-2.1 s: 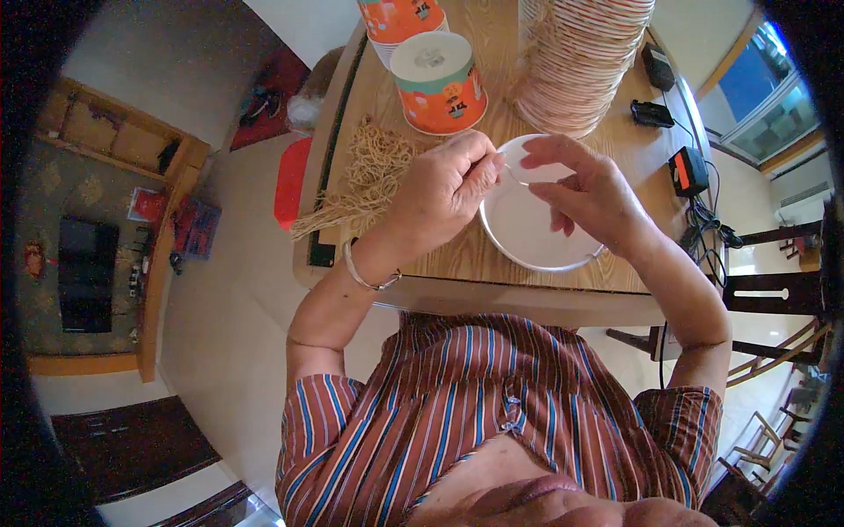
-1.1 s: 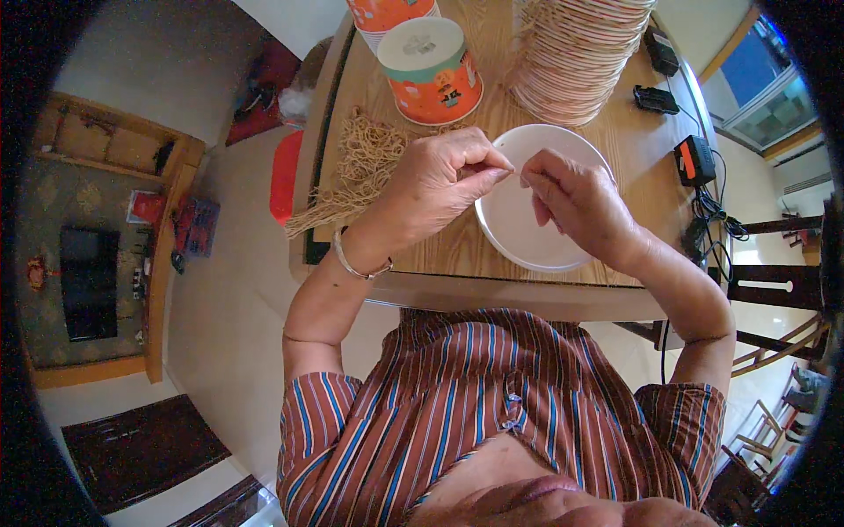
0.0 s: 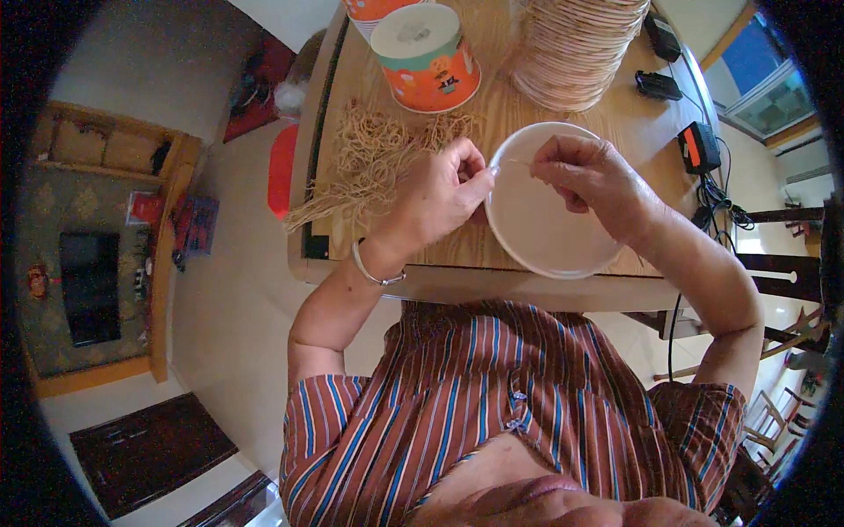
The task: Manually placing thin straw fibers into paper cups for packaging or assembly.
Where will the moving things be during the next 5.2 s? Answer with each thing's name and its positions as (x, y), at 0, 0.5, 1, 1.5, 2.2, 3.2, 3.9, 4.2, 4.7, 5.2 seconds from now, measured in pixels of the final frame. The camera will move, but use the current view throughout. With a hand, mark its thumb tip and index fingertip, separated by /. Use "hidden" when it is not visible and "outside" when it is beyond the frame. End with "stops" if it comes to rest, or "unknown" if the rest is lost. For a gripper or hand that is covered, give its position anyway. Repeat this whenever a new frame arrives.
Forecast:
paper cup with white interior: (555, 199) (563, 194) (565, 191) (564, 193) (564, 191) (564, 188) (568, 182) (566, 179) (567, 177) (571, 166)
thin tan straw string: (526, 163) (526, 180) (522, 179) (519, 180) (511, 178) (506, 179) (523, 164) (536, 162) (533, 147) (538, 151)
left hand: (490, 174)/(482, 178) (500, 193)/(489, 200) (501, 195)/(492, 203) (498, 193)/(487, 201) (481, 184)/(486, 159) (459, 174)/(465, 173) (485, 154)/(489, 149) (502, 146)/(506, 144) (507, 142)/(513, 139) (489, 126)/(490, 119)
right hand: (538, 169)/(539, 173) (532, 185)/(534, 190) (526, 187)/(529, 192) (521, 186)/(523, 191) unknown

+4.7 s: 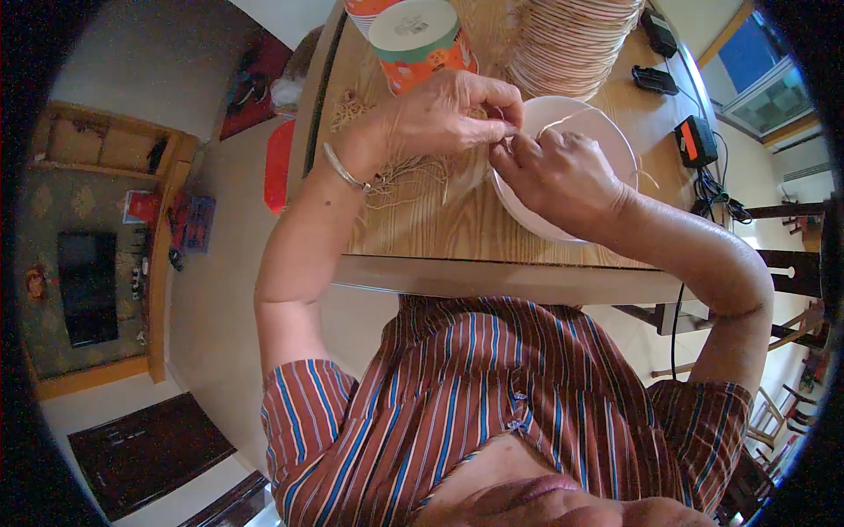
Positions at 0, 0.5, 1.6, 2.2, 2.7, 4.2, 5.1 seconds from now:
thin tan straw string: (530, 138) (535, 144) (513, 164) (521, 160) (534, 150) (520, 174) (512, 164)
left hand: (504, 134)/(510, 131) (486, 118)/(487, 111) (457, 178)/(456, 177) (495, 155)/(499, 146) (510, 150)/(513, 140) (512, 194)/(510, 186) (494, 176)/(492, 169)
right hand: (518, 177)/(503, 147) (531, 176)/(521, 151) (524, 170)/(530, 164) (526, 199)/(508, 168) (527, 193)/(509, 165) (514, 170)/(524, 185) (510, 167)/(512, 170)

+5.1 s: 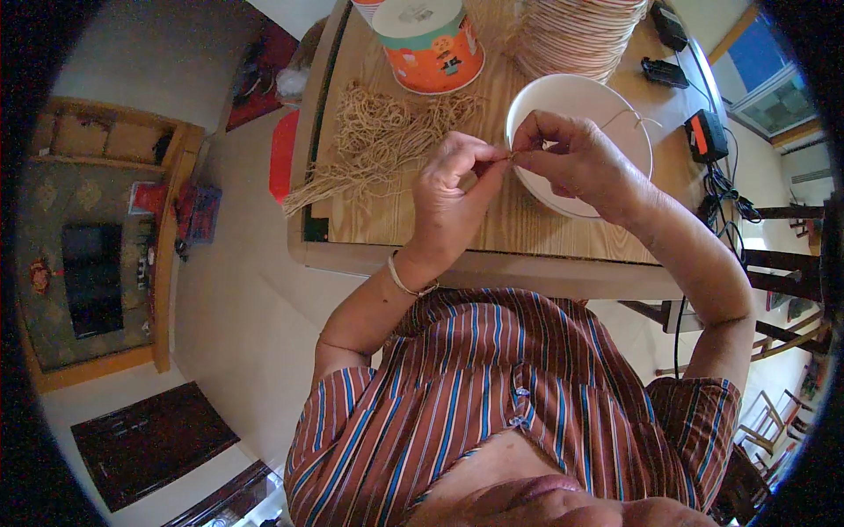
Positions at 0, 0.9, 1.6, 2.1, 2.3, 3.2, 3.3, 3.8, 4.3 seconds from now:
thin tan straw string: (518, 153) (513, 161) (516, 165) (516, 163) (515, 163) (512, 162) (511, 162) (511, 166) (508, 169)
left hand: (499, 164)/(497, 157) (503, 159)/(500, 158) (502, 162)/(501, 160) (501, 159)/(504, 158) (501, 161)/(503, 160) (492, 157)/(502, 154) (490, 157)/(501, 155) (463, 148)/(470, 145) (495, 168)/(495, 165)
right hand: (516, 155)/(518, 158) (514, 175)/(511, 170) (518, 181)/(516, 179) (525, 179)/(523, 176) (521, 173)/(517, 169) (520, 174)/(518, 171) (520, 173)/(517, 169) (518, 175)/(518, 176) (516, 176)/(518, 177)

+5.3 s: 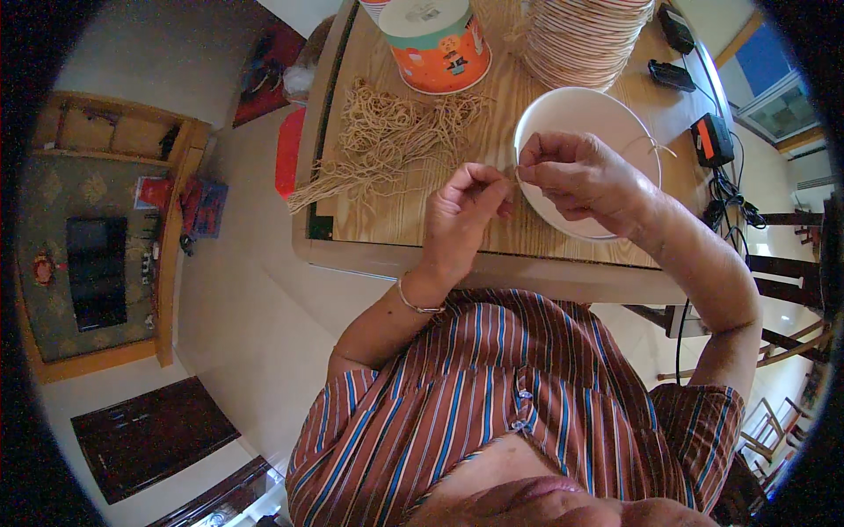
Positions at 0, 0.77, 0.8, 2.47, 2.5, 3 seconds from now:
left hand: (503, 186)/(503, 182) (508, 165)/(506, 161) (507, 164)/(505, 161) (500, 175)/(498, 160) (499, 174)/(496, 158) (501, 180)/(497, 170)

